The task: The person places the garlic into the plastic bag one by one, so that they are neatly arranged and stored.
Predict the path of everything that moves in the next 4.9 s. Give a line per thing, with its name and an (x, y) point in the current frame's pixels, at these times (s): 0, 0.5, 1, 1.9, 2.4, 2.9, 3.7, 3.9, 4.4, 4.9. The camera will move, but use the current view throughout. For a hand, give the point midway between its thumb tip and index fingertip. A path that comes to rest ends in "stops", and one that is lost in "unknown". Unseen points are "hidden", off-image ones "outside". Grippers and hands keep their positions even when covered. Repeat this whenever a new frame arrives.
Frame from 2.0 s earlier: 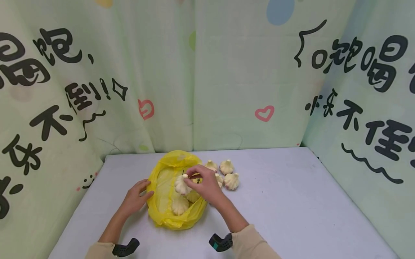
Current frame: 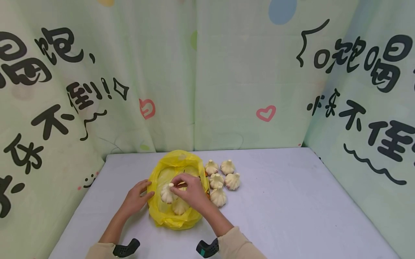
white garlic bulb: (169, 194) (168, 197) (166, 200) (164, 202) stops
right hand: (177, 185) (176, 188) (173, 190) (169, 193) (169, 194) (171, 191) (178, 186) (182, 184) (192, 181) (206, 180)

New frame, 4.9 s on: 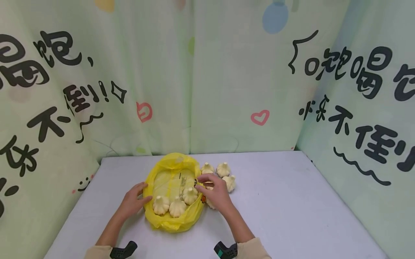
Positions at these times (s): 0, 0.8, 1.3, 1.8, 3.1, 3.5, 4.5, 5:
white garlic bulb: (211, 202) (211, 202) (214, 200) (213, 200) (212, 192) (209, 187) (200, 180) (196, 178)
right hand: (202, 182) (219, 185) (221, 190) (219, 190) (219, 184) (216, 180) (207, 172) (203, 170)

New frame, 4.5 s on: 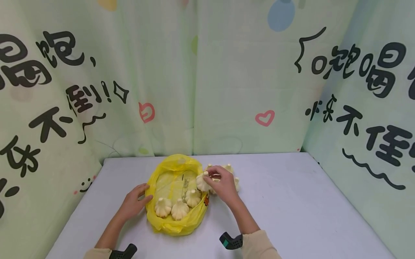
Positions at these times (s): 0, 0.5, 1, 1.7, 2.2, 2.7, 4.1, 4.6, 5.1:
white garlic bulb: (204, 182) (199, 180) (195, 179) (192, 178) (190, 179) (190, 180) stops
right hand: (210, 174) (206, 172) (202, 171) (198, 170) (197, 171) (196, 172) (198, 173) (203, 169) (211, 168)

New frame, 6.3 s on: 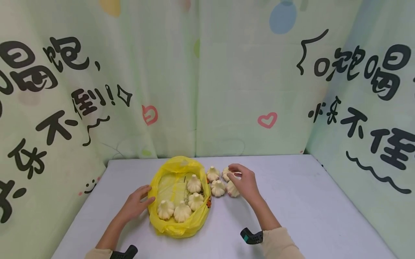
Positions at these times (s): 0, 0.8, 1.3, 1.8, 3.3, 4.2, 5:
white garlic bulb: (233, 189) (233, 189) (234, 188) (233, 190) (215, 178) (201, 180) (191, 184)
right hand: (233, 170) (242, 178) (242, 180) (241, 182) (224, 171) (207, 172) (197, 176)

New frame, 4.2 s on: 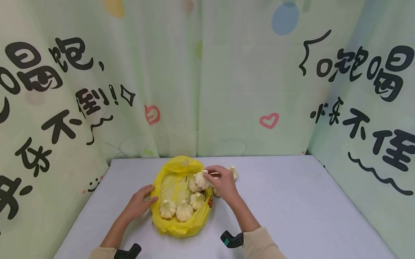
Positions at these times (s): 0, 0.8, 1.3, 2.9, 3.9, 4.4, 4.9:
white garlic bulb: (202, 180) (193, 183) (188, 186) (182, 195) stops
right hand: (209, 171) (199, 175) (194, 177) (188, 186) (197, 180) (212, 174) (228, 174)

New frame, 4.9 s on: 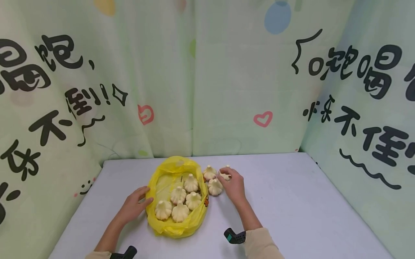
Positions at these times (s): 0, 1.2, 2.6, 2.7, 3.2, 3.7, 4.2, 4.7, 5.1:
white garlic bulb: (215, 187) (214, 186) (205, 177) (203, 177) (193, 177) (185, 179) (180, 179) (175, 179) (171, 180)
right hand: (224, 173) (219, 178) (212, 169) (210, 169) (200, 169) (192, 170) (187, 170) (182, 171) (178, 172)

